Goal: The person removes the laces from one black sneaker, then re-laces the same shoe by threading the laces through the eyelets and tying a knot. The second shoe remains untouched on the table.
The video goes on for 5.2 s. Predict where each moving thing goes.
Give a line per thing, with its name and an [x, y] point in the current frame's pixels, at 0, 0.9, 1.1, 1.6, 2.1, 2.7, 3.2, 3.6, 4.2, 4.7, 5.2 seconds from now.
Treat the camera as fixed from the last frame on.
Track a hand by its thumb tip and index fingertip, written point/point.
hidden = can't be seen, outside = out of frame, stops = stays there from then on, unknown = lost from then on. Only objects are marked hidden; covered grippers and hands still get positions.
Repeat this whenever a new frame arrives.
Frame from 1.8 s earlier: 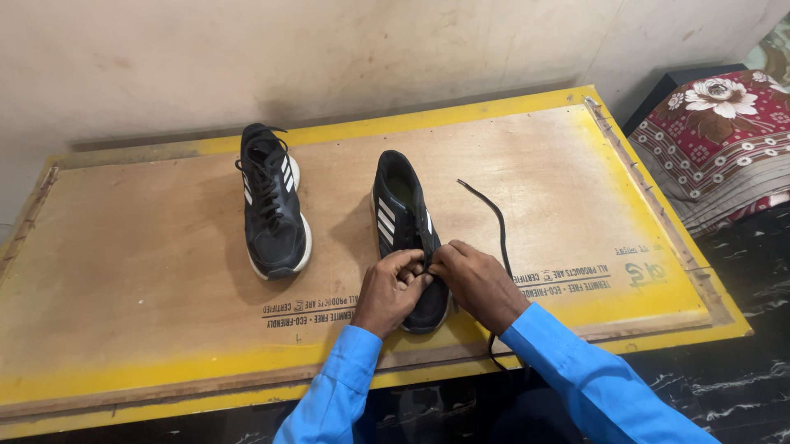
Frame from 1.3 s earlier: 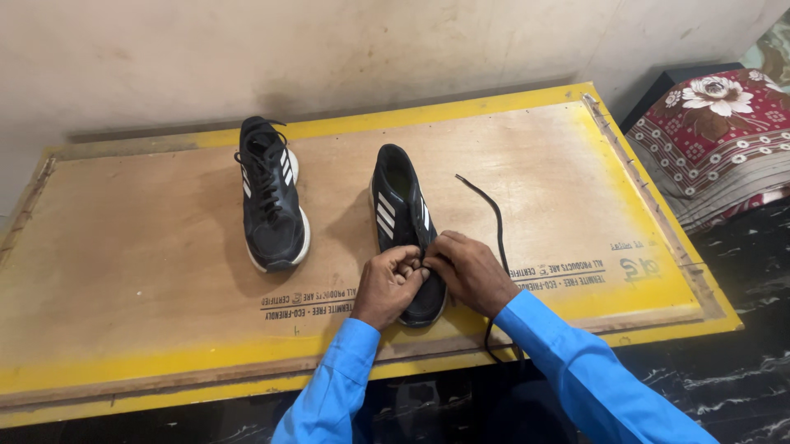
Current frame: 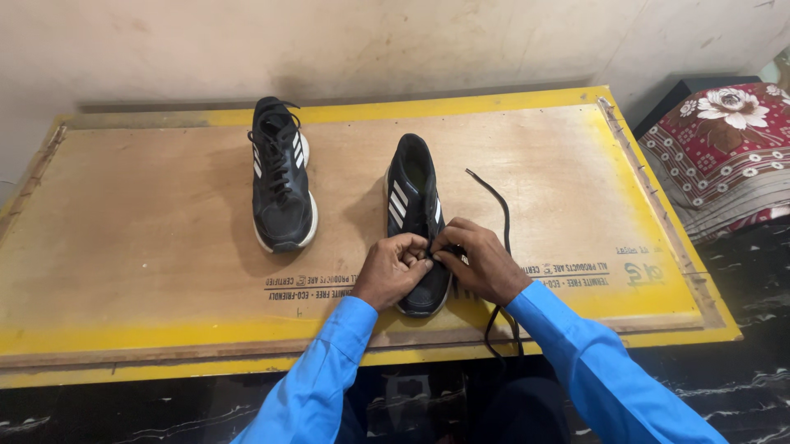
left hand: [432, 264]/[431, 248] [431, 260]/[430, 249] [432, 262]/[429, 250] [428, 262]/[407, 222] [426, 262]/[407, 225] [427, 264]/[410, 232] [426, 264]/[410, 238] [426, 265]/[412, 242] [429, 266]/[413, 246] stops

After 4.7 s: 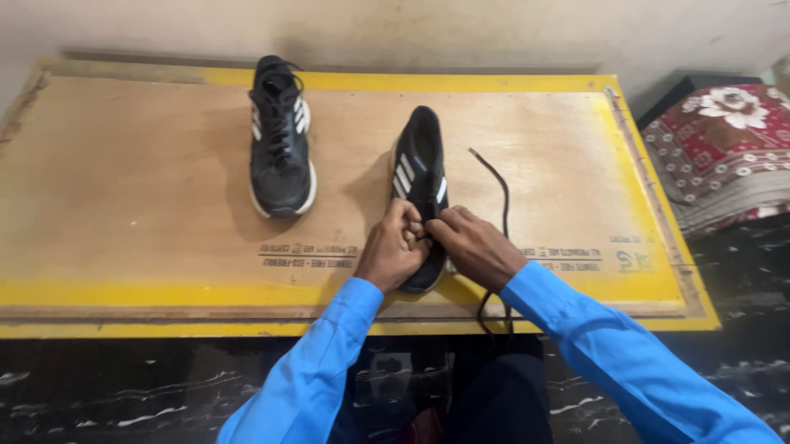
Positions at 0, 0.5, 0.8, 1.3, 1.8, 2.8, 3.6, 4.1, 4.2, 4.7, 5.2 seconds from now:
black sneaker with white stripes: [420, 196] [416, 196] [418, 197] [419, 196] [414, 196] [423, 199] [412, 195] [412, 195] [411, 200] [412, 209] [429, 217]
black shoelace: [505, 216] [503, 216] [505, 216] [505, 215] [499, 214] [507, 217] [505, 215] [507, 217] [505, 216] [510, 216] [487, 287]
left hand: [426, 241]/[414, 220] [426, 243]/[415, 225] [427, 244]/[415, 224] [430, 244]/[417, 222] [428, 242]/[416, 221] [428, 231]/[430, 233] [419, 218]/[418, 224] [410, 206]/[412, 208] [398, 196]/[400, 197] [321, 86]/[333, 90] [437, 152]/[433, 150]
right hand: [446, 242]/[430, 223] [445, 242]/[432, 229] [445, 243]/[434, 231] [445, 242]/[436, 227] [444, 242]/[434, 230] [449, 241]/[440, 229] [427, 262]/[428, 207] [430, 261]/[429, 204] [430, 262]/[429, 203] [433, 261]/[435, 202] [447, 198]/[445, 143]

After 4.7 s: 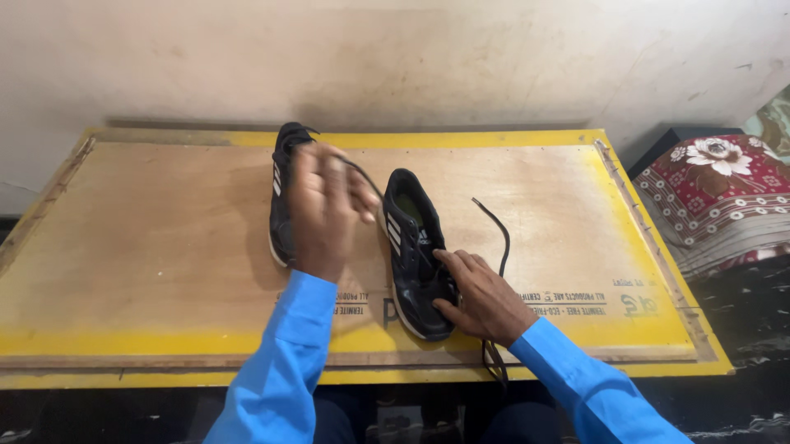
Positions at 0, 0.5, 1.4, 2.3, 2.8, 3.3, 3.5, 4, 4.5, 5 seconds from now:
black sneaker with white stripes: [416, 255] [430, 263] [419, 256] [407, 262] stops
black shoelace: [504, 261] [486, 328] [504, 258] [498, 258] stops
left hand: [336, 154]/[345, 156] [436, 206]/[433, 204] [404, 226]/[389, 213] [388, 236]/[386, 220] [388, 239]/[388, 218] [391, 235]/[385, 218] [392, 234]/[383, 215] [392, 234]/[384, 216] [387, 231]/[382, 216] [384, 231]/[383, 217]
right hand: [437, 305]/[437, 249] [446, 246]/[443, 197] [417, 213]/[414, 209] [394, 228]/[396, 222] [392, 229]/[396, 222] [394, 231]/[390, 219] [392, 227]/[391, 218] stops

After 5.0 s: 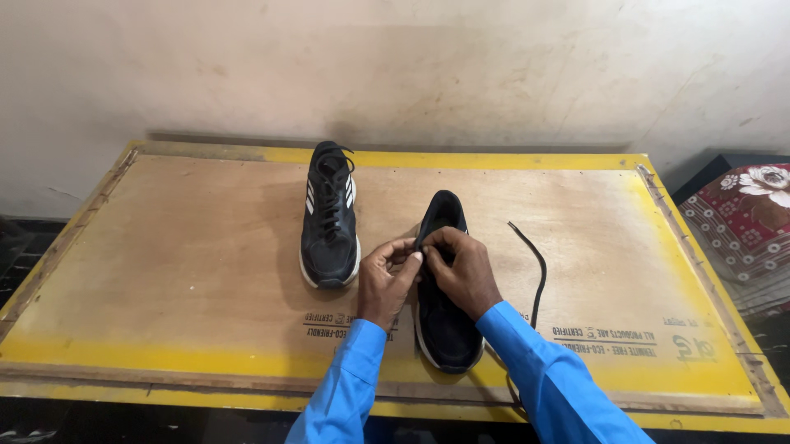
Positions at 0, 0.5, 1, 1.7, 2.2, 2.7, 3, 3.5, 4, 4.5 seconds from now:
right hand: [427, 249]/[428, 244] [427, 246]/[428, 247] [426, 250]/[433, 248] [417, 245]/[421, 239] [419, 244]/[418, 221] [420, 245]/[416, 237] [421, 245]/[419, 239] [426, 247]/[420, 241] [431, 250]/[423, 244] [436, 254]/[426, 244]

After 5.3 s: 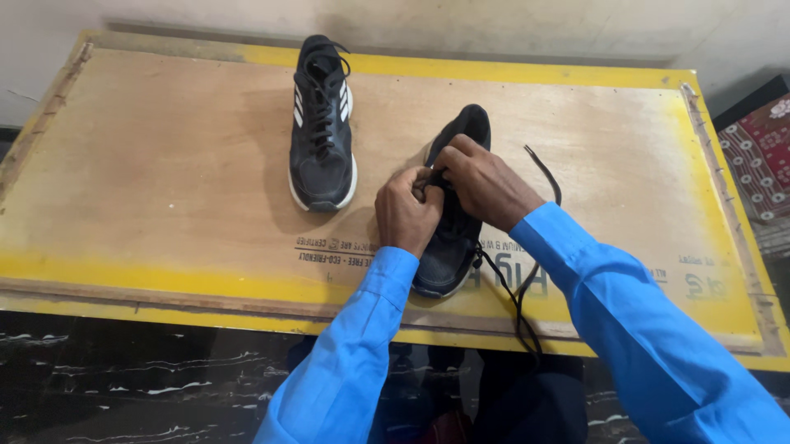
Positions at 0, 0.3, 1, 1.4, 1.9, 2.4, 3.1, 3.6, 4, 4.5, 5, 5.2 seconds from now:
black shoelace: [558, 200] [559, 204] [565, 212] [568, 214] [571, 211] [570, 211] [570, 210] [568, 211] [567, 212] [568, 208] [565, 214] [566, 215]
left hand: [433, 185]/[430, 172] [431, 180]/[431, 170] [436, 174]/[436, 168] [434, 174]/[442, 169] [426, 172]/[433, 168] [431, 173]/[432, 166] [437, 174]/[437, 160] [431, 174]/[434, 157] [432, 177]/[432, 156] [433, 168]/[435, 160] [441, 165]/[439, 155] [443, 166]/[442, 159]
right hand: [453, 177]/[443, 167] [447, 173]/[440, 162] [452, 167]/[453, 164] [453, 167]/[455, 168] [464, 164]/[459, 165] [455, 166]/[452, 166] [446, 169]/[454, 165] [446, 168]/[445, 160] [445, 166]/[441, 139] [448, 161]/[443, 155] [449, 169]/[446, 168] [448, 169]/[445, 171]

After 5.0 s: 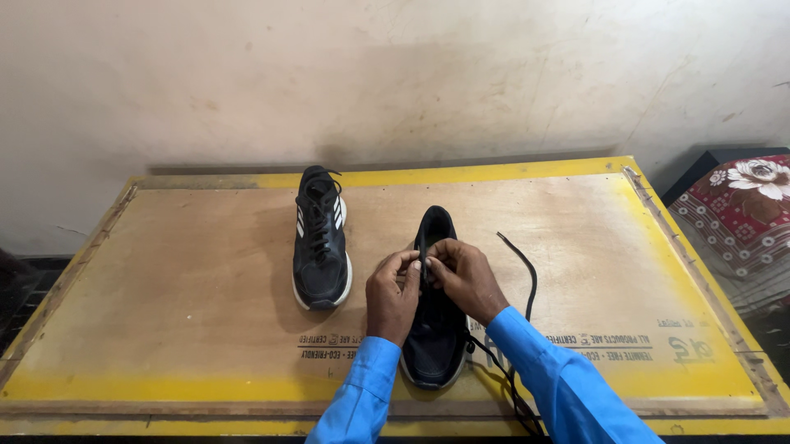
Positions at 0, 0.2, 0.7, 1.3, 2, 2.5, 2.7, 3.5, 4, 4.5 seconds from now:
black shoelace: [532, 295] [533, 296] [533, 294] [531, 293] [527, 289] [526, 287] [525, 288] [525, 279] stops

